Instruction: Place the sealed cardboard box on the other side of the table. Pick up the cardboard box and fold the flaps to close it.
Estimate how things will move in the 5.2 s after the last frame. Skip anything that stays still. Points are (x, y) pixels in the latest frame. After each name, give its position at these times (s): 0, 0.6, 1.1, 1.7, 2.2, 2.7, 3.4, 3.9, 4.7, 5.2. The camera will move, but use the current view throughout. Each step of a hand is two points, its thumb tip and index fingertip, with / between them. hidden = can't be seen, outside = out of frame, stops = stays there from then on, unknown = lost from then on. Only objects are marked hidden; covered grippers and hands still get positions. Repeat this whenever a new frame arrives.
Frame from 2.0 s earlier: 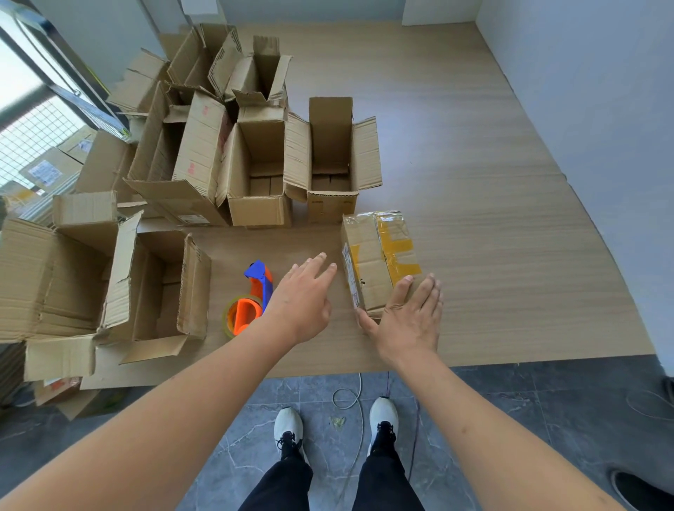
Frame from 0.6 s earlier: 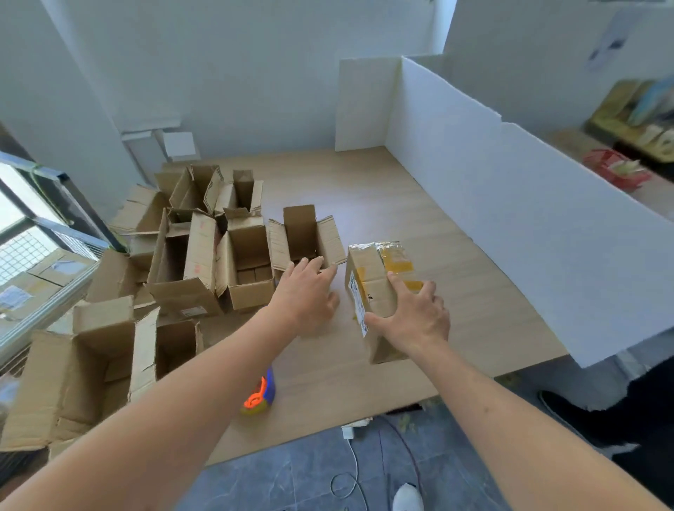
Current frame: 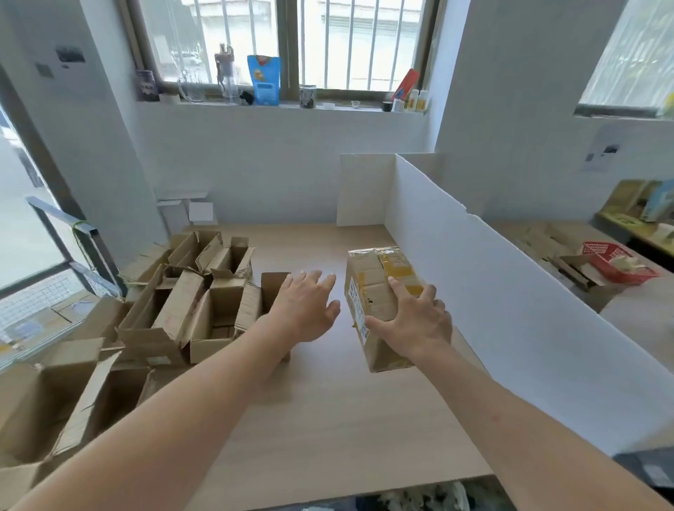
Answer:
cardboard box with yellow tape: (383, 303) (412, 298) (417, 283) (412, 275) (407, 275) stops
small plain cardboard box: (128, 398) (128, 398) (128, 398) (128, 398) (128, 398) (128, 398) (128, 398) (128, 398) (128, 398) (121, 417)
left hand: (337, 300)/(331, 274) (381, 282)/(372, 262) (386, 262)/(380, 249) (399, 257)/(391, 248) (395, 266)/(388, 259) (391, 261)/(384, 254) (361, 264)/(350, 256) (285, 290)/(275, 281) (111, 394)/(106, 377) (88, 425)/(85, 399)
right hand: (364, 315)/(395, 276) (403, 298)/(426, 270) (409, 276)/(429, 256) (409, 268)/(422, 253) (400, 271)/(412, 260) (398, 261)/(410, 254) (370, 257)/(368, 253) (295, 280)/(295, 279) (133, 378)/(133, 376) (152, 408)/(144, 408)

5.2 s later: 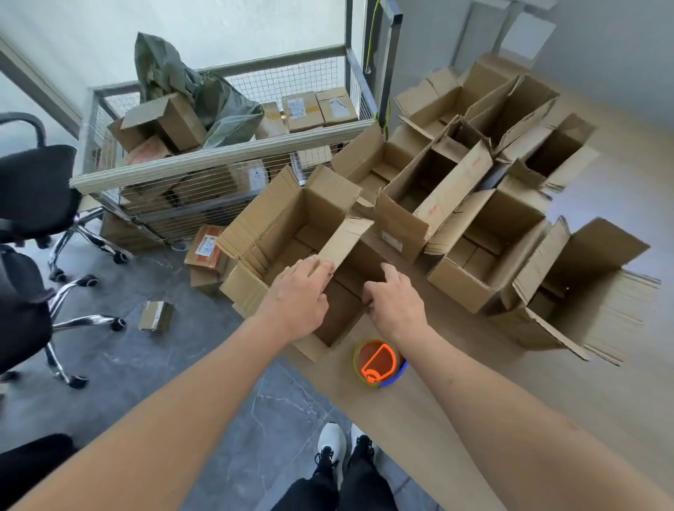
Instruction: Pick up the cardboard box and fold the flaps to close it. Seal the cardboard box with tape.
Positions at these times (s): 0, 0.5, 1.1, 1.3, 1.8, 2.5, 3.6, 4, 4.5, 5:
small plain cardboard box: (345, 295) (358, 289) (460, 362) (501, 403) (494, 428) (473, 423) (467, 420) (464, 420) (449, 416) (456, 421)
blue and orange tape dispenser: (379, 362) (379, 362) (379, 362) (379, 362) (379, 362) (379, 362) (379, 362) (388, 346) (414, 363) (427, 397)
left hand: (323, 295)/(328, 262) (332, 285)/(341, 247) (401, 343)/(411, 308) (431, 374)/(432, 352) (434, 407)/(452, 386) (426, 434)/(438, 405) (435, 401)/(442, 381) (395, 386)/(404, 338) (394, 396)/(438, 353) (393, 401)/(475, 391)
right hand: (374, 309)/(367, 304) (393, 315)/(382, 308) (504, 410)/(495, 403) (544, 462)/(537, 452) (496, 477)/(500, 468) (492, 462)/(492, 458) (476, 435)/(503, 419) (474, 438)/(498, 422) (457, 431)/(480, 418) (471, 449)/(482, 423)

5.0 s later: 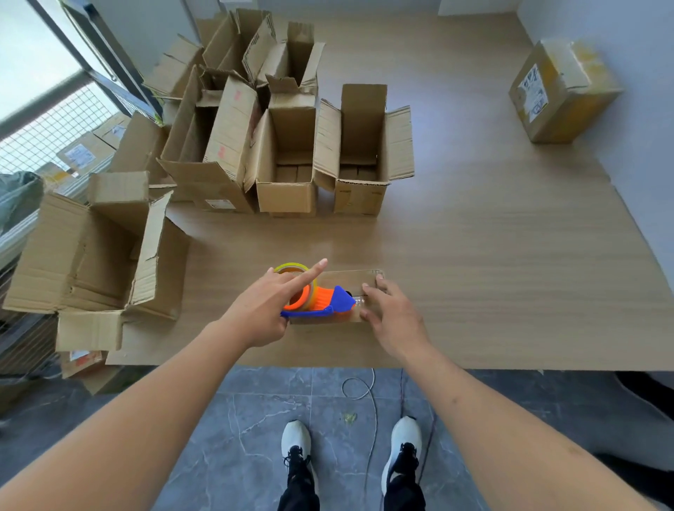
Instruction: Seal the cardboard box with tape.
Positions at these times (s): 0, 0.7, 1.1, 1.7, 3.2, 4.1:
blue and orange tape dispenser: (313, 297) (316, 295) (318, 296) (317, 294) (320, 293) (272, 306)
left hand: (281, 317)/(322, 258) (279, 314)/(326, 257) (303, 325)/(332, 265) (321, 305)/(337, 269) (324, 305)/(342, 271) (273, 297)/(291, 274)
right hand: (365, 307)/(364, 284) (361, 295)/(348, 289) (351, 292)/(350, 293) (386, 293)/(385, 295) (379, 284)/(390, 271) (372, 285)/(382, 265)

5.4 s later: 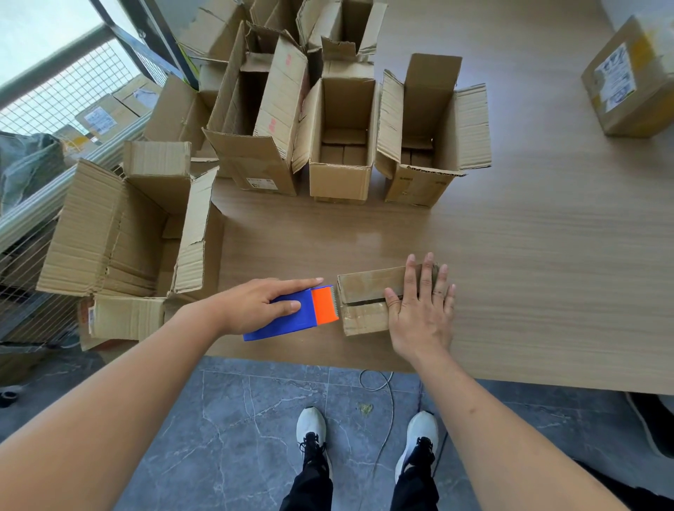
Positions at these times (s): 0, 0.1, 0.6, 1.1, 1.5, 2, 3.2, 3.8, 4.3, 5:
small plain cardboard box: (386, 299) (387, 299) (410, 296) (409, 296) (409, 296) (410, 294) (393, 288) stops
blue and orange tape dispenser: (295, 313) (297, 313) (317, 319) (303, 319) (314, 324) (301, 315) (362, 298) (373, 340) (376, 371) (318, 361)
left hand: (298, 299)/(321, 275) (302, 298)/(323, 274) (319, 306)/(340, 279) (306, 306)/(329, 284) (321, 297)/(338, 283) (310, 290)/(324, 275) (352, 301)/(381, 250) (363, 339)/(402, 293) (373, 363)/(409, 319) (323, 345)/(351, 317)
right hand: (392, 288)/(419, 259) (391, 289)/(415, 259) (375, 292)/(388, 262) (376, 289)/(388, 260) (369, 293)/(385, 262) (357, 305)/(384, 264) (399, 264)/(386, 257) (404, 307)/(399, 307) (404, 328)/(403, 329) (441, 328)/(442, 332)

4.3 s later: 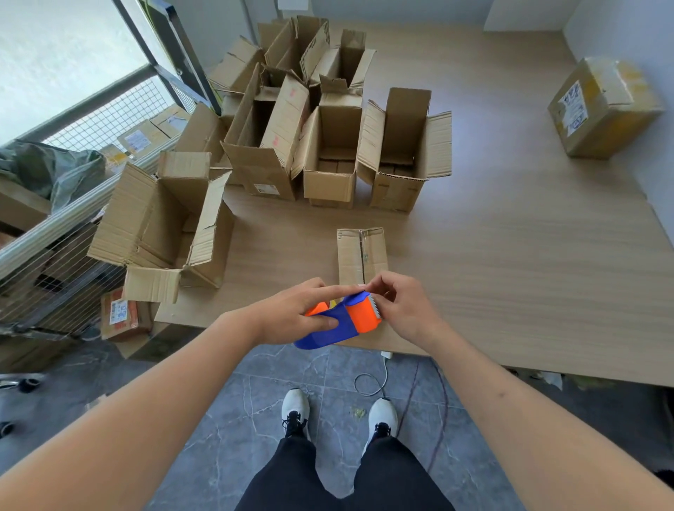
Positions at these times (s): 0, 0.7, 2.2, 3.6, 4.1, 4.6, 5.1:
blue and orange tape dispenser: (338, 320) (298, 322) (311, 313) (292, 321) (308, 312) (303, 279) (307, 279)
left hand: (338, 316)/(364, 279) (304, 310)/(327, 288) (313, 302)/(333, 282) (290, 312)/(311, 292) (311, 300)/(323, 285) (302, 287)/(309, 253) (310, 289)/(310, 254)
right hand: (369, 297)/(367, 297) (405, 304)/(404, 307) (355, 299)/(363, 268) (347, 309)/(351, 276) (344, 306)/(350, 275) (339, 304)/(349, 281) (343, 301)/(348, 283)

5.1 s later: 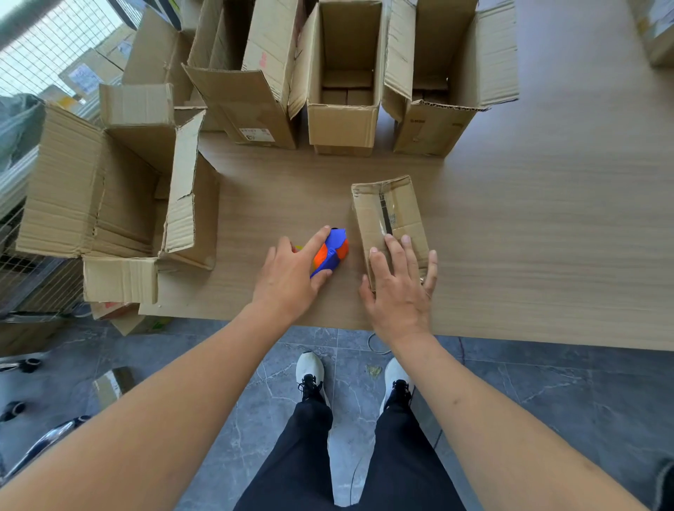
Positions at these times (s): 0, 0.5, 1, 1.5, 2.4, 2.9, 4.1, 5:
small plain cardboard box: (391, 234) (411, 238) (384, 235) (370, 234) (370, 234) (370, 234) (365, 228) (364, 224)
blue and orange tape dispenser: (323, 255) (295, 243) (293, 247) (303, 264) (326, 304) (293, 306) (308, 293) (294, 291)
left hand: (327, 267)/(324, 222) (289, 261)/(285, 211) (285, 266)/(298, 222) (294, 283)/(315, 242) (313, 294)/(350, 260) (291, 288)/(325, 263) (307, 279)/(336, 254) (301, 268)/(317, 252)
right hand: (370, 279)/(375, 256) (428, 265)/(406, 255) (364, 295)/(371, 260) (356, 269)/(345, 245) (389, 282)/(386, 286) (424, 285)/(419, 287) (358, 280)/(362, 241) (357, 273)/(352, 242)

